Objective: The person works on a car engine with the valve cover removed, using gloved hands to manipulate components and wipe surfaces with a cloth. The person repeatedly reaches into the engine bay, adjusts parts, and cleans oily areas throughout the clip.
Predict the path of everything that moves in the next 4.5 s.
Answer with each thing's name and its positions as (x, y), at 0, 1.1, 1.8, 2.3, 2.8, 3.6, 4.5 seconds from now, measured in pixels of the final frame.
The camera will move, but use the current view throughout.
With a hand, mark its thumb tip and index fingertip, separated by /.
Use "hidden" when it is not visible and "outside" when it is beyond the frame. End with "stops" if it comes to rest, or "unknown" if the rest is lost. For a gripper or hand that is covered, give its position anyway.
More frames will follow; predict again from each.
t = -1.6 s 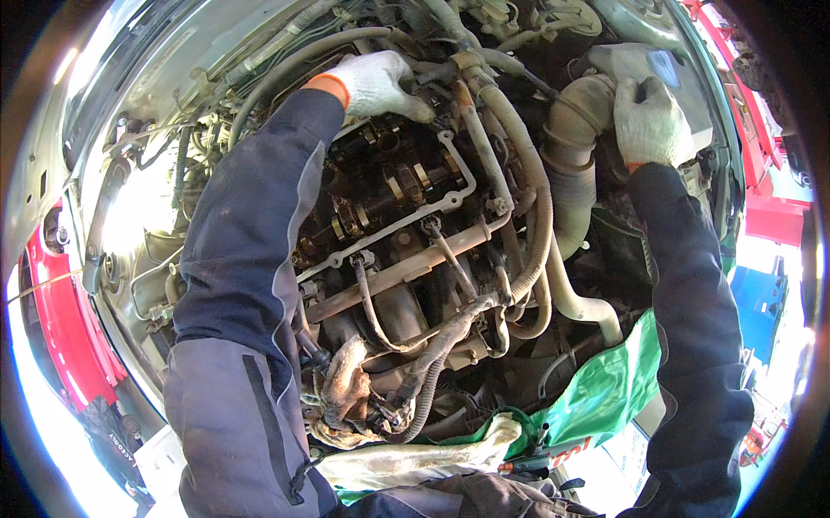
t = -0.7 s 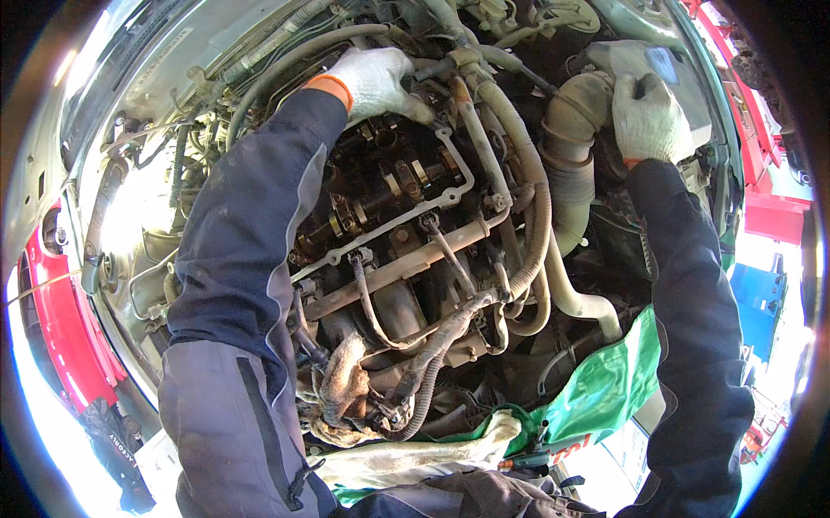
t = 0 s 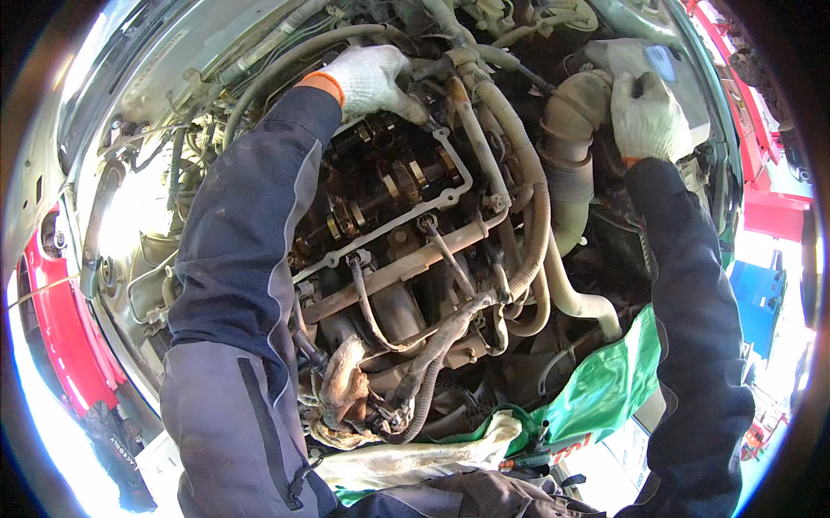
flat dark scraper blade: (423, 73) (423, 73) (421, 70) (456, 305) outside outside (291, 476)
left hand: (418, 121)/(408, 86) (419, 125)/(410, 86) (422, 127)/(407, 85) (356, 354)/(314, 328) outside outside (180, 443)/(182, 434)
right hand: (626, 72)/(637, 87) (624, 71)/(637, 86) (621, 70)/(632, 84) (626, 71)/(622, 76) outside outside (294, 490)/(313, 492)

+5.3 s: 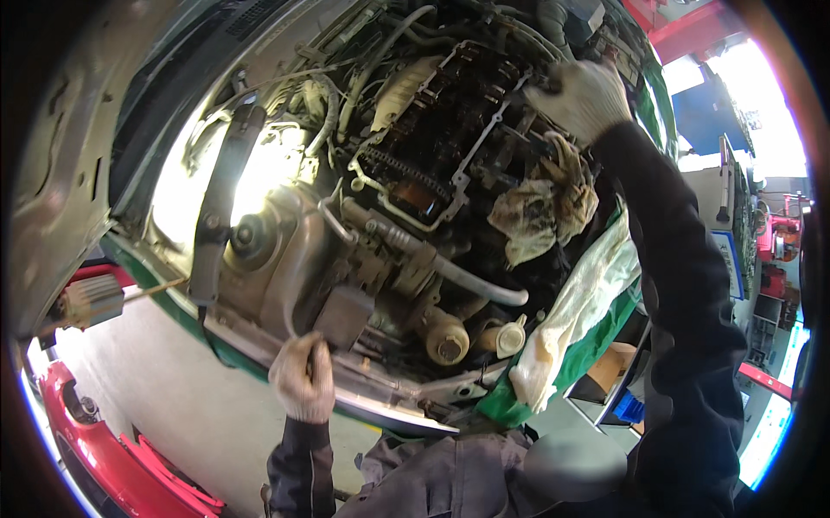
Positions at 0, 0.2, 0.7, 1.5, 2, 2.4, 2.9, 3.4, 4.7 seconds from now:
flat dark scraper blade: (545, 84) (489, 19) outside hidden hidden hidden hidden hidden (466, 110)
left hand: (320, 346)/(318, 340) (322, 360)/(316, 357) (328, 343)/(316, 337) (328, 342)/(317, 338) (328, 344)/(318, 340) (328, 344)/(318, 340) (331, 342)/(321, 339) (332, 339)/(323, 337) (324, 327)/(313, 322)
right hand: (538, 92)/(562, 88) (484, 35)/(508, 22) (466, 36)/(473, 19) (482, 24)/(481, 19) (478, 24)/(476, 16) (476, 27)/(477, 19) (475, 29)/(478, 15) (442, 62)/(464, 47) (480, 110)/(479, 133)

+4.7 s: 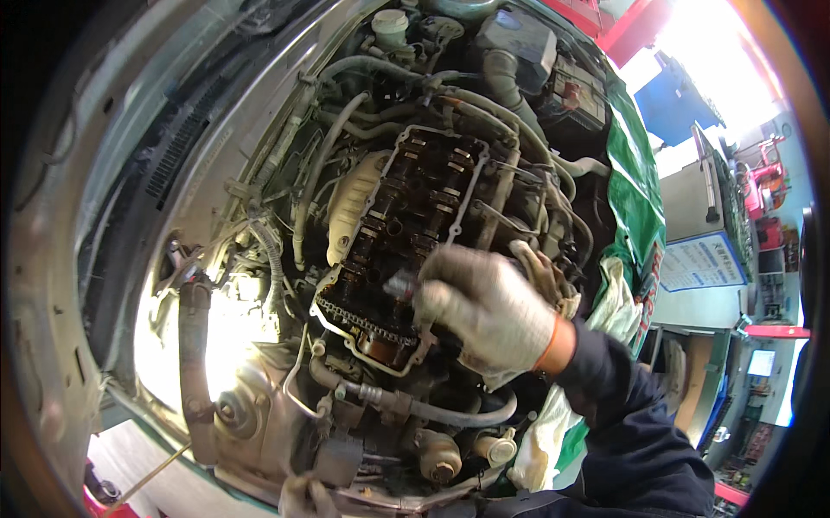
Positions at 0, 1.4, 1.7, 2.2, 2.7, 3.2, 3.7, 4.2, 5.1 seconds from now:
flat dark scraper blade: (403, 284) (369, 183) (373, 186) (376, 183) (376, 182) (381, 170) (385, 167) (385, 168) (389, 160)
left hand: (319, 477)/(310, 470) (359, 197)/(363, 180) (364, 201)/(371, 179) (365, 194)/(372, 178) (362, 191)/(367, 181) (366, 180)/(368, 165) (374, 183)/(374, 172) (372, 184)/(375, 171) (378, 175)/(379, 163)
right hand: (416, 295)/(426, 297) (620, 249)/(625, 265) (619, 250)/(627, 265) (622, 251)/(627, 267) stops

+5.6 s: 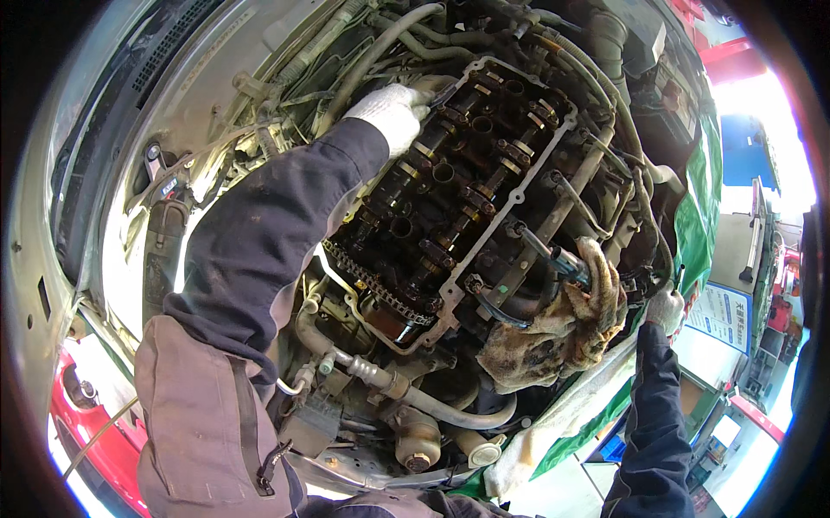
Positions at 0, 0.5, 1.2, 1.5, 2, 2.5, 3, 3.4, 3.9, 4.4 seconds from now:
flat dark scraper blade: (441, 98) (453, 87) (455, 86) (459, 81) (467, 73) (465, 75) (470, 72) (463, 75) (470, 70) (475, 64)
left hand: (428, 107)/(432, 97) (436, 104)/(436, 94) (445, 100)/(448, 89) (440, 96)/(448, 92) (451, 87)/(456, 82) (453, 87)/(454, 77) (454, 84)/(456, 73) (448, 84)/(457, 80) (455, 81)/(458, 76) (455, 75)/(457, 70)

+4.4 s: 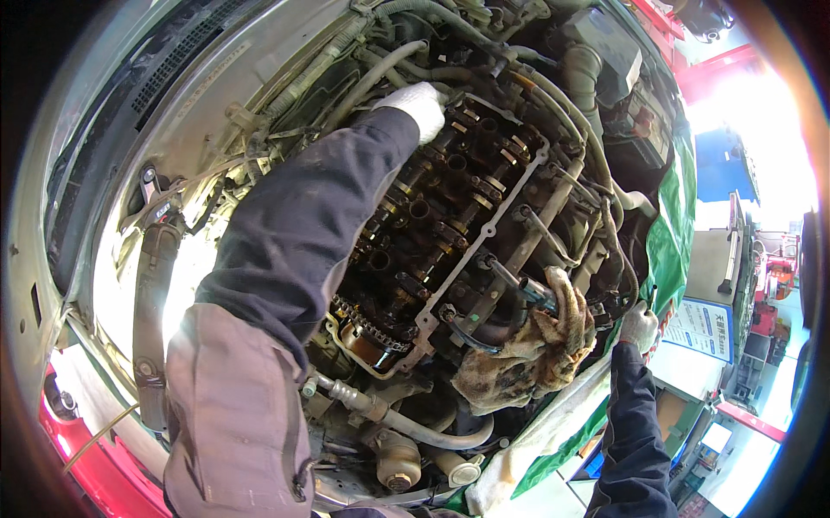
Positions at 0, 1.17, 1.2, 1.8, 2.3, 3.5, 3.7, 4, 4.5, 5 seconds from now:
flat dark scraper blade: (454, 100) (444, 176) (445, 199) (512, 381) (574, 218) hidden hidden hidden hidden hidden
thin dark metal tool: (651, 297) (649, 292) (650, 294) (550, 356) (486, 313) (466, 384) stops
left hand: (435, 111)/(437, 105) (411, 198)/(405, 205) (409, 228)/(405, 231) (468, 419)/(478, 389) (453, 353)/(458, 341) (433, 398)/(429, 400) stops
right hand: (638, 300)/(636, 314) (646, 301)/(640, 307) (651, 305)/(645, 309) (594, 339)/(582, 326) (543, 250)/(488, 250) (448, 104)/(455, 80) (448, 103)/(459, 77) (453, 93)/(460, 78) (462, 86)/(466, 74) (455, 102)/(457, 70)

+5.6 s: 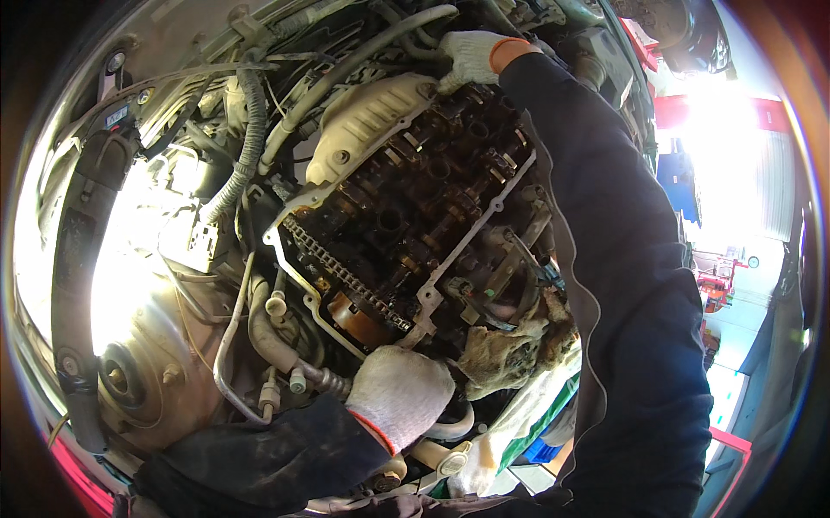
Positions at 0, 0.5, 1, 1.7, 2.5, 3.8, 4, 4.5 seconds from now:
right hand: (443, 81)/(454, 51) (447, 84)/(455, 54) (442, 82)/(454, 56) (448, 82)/(454, 58) (442, 86)/(455, 61) (439, 87)/(444, 64) (427, 92)/(440, 66) (423, 96)/(442, 68)

